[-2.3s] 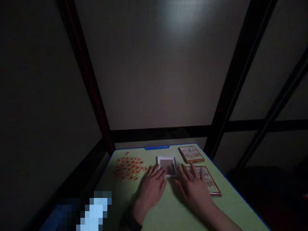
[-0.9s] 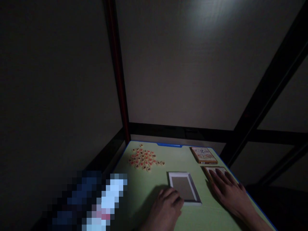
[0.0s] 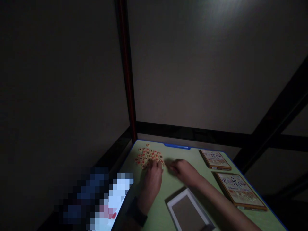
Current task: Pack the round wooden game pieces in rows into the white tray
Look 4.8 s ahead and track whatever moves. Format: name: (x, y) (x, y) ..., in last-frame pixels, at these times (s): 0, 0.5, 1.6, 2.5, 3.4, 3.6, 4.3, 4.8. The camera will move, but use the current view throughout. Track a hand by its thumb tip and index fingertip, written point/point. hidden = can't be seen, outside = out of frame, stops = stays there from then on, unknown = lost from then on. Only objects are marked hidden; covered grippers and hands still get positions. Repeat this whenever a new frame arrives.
white cardboard tray: (189, 212) (184, 206) hidden (180, 224) stops
round wooden game piece: hidden hidden hidden hidden (167, 196) (167, 196) (167, 204) hidden
round wooden game piece: hidden hidden hidden (173, 197) (176, 187) (176, 188) (168, 194) (167, 196)
left hand: (158, 169)/(160, 168) (179, 200)/(177, 195) (182, 199)/(184, 193) (160, 171)/(163, 176) (167, 203)/(170, 200) (165, 200)/(170, 197) (165, 196)/(167, 191) (168, 197)/(167, 195)
right hand: (173, 168)/(171, 173) (156, 152)/(154, 153) (140, 159)/(140, 155) (176, 200)/(171, 199) (178, 193)/(173, 189) (178, 195)/(175, 190) (165, 204)/(168, 197) (164, 204)/(166, 194)

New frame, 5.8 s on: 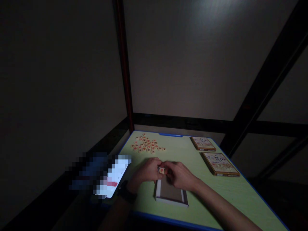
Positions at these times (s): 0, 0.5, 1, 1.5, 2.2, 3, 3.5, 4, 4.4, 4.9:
left hand: (161, 175)/(161, 173) (160, 176)/(163, 172) (160, 166)/(160, 160) (134, 141)/(137, 139) (134, 144)/(137, 143) (132, 151)/(136, 149) (131, 151)/(135, 150) (132, 151)/(135, 150) (138, 139)/(140, 138) (139, 140)/(142, 140)
right hand: (171, 177)/(162, 172) (175, 170)/(166, 164) (175, 163)/(170, 160) (176, 163)/(171, 162) (176, 164)/(170, 164) stops

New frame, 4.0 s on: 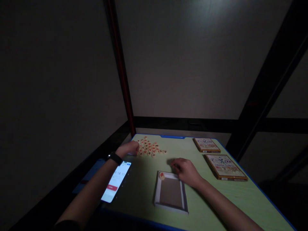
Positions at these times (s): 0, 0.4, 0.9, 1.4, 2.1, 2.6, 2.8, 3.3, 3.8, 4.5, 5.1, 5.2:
round wooden game piece: hidden hidden hidden (168, 151) (178, 154) (179, 155) (178, 156) (178, 158) (175, 156) (175, 158) stops
left hand: (133, 154)/(136, 153) (139, 142)/(141, 141) (140, 143)/(143, 143) (166, 151)/(168, 149) (173, 157)/(171, 151) (174, 158)/(171, 152) (174, 158)/(171, 152) (177, 159)/(174, 154) (177, 158)/(174, 153) (176, 164)/(172, 154) (175, 163)/(171, 155) (172, 160)/(170, 154)
right hand: (176, 167)/(169, 167) (177, 167)/(170, 167) (177, 168)/(170, 169) (174, 161)/(171, 150) (178, 157)/(175, 148) (179, 157)/(176, 155) (176, 158)/(174, 155) (173, 160)/(178, 159) (176, 159)/(173, 155) (175, 162)/(169, 156) (174, 162)/(171, 160) (173, 162)/(171, 160)

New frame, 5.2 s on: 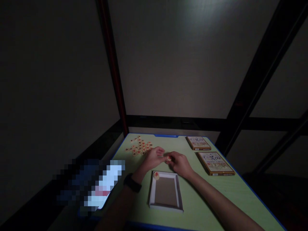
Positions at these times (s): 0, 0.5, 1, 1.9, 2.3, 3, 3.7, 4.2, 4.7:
round wooden game piece: (169, 158) (166, 154) (161, 157) stops
left hand: (166, 159)/(164, 153) (155, 157)/(158, 156) (152, 159)/(155, 161) (150, 161)/(151, 162) (150, 161)/(151, 162) (151, 162)/(152, 162) (150, 161)/(151, 163) (151, 163)/(152, 164) (147, 147)/(152, 146)
right hand: (167, 161)/(165, 159) (161, 161)/(163, 155) (160, 163)/(160, 157) (142, 144)/(141, 143) (143, 143)/(141, 144) (147, 139)/(143, 139) (150, 141)/(147, 141) (138, 142)/(138, 140) (148, 138)/(148, 136)

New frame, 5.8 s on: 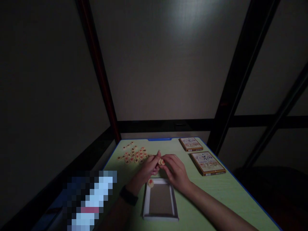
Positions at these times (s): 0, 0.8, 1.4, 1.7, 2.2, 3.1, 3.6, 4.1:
left hand: (161, 151)/(159, 163) (162, 152)/(162, 162) (154, 156)/(156, 160) (150, 180)/(152, 176) (152, 170)/(151, 178) (123, 150)/(127, 150) (126, 153)/(130, 152) (125, 154)/(129, 153)
right hand: (163, 165)/(159, 159) (165, 162)/(162, 157) (161, 168)/(158, 161) (164, 165)/(160, 158) (164, 166)/(161, 161) (149, 148)/(145, 149) (145, 149)/(141, 151) (158, 148)/(152, 148)

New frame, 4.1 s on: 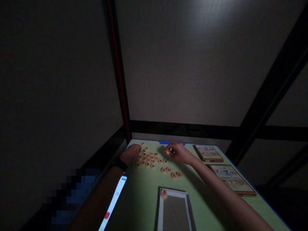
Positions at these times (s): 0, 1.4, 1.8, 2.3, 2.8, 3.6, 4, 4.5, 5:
round wooden game piece: (168, 152) (184, 176) (186, 175) (185, 176) (185, 178) stops
left hand: (136, 155)/(140, 154) (184, 173)/(181, 178) (182, 170)/(181, 176) (185, 173)/(183, 179) (184, 178)/(184, 174) (185, 179)/(184, 172) stops
right hand: (171, 154)/(165, 153) (184, 180)/(181, 174) (185, 178)/(183, 170) (184, 179)/(182, 172) (185, 181)/(182, 174) (184, 183)/(183, 172) (185, 184)/(181, 175) stops

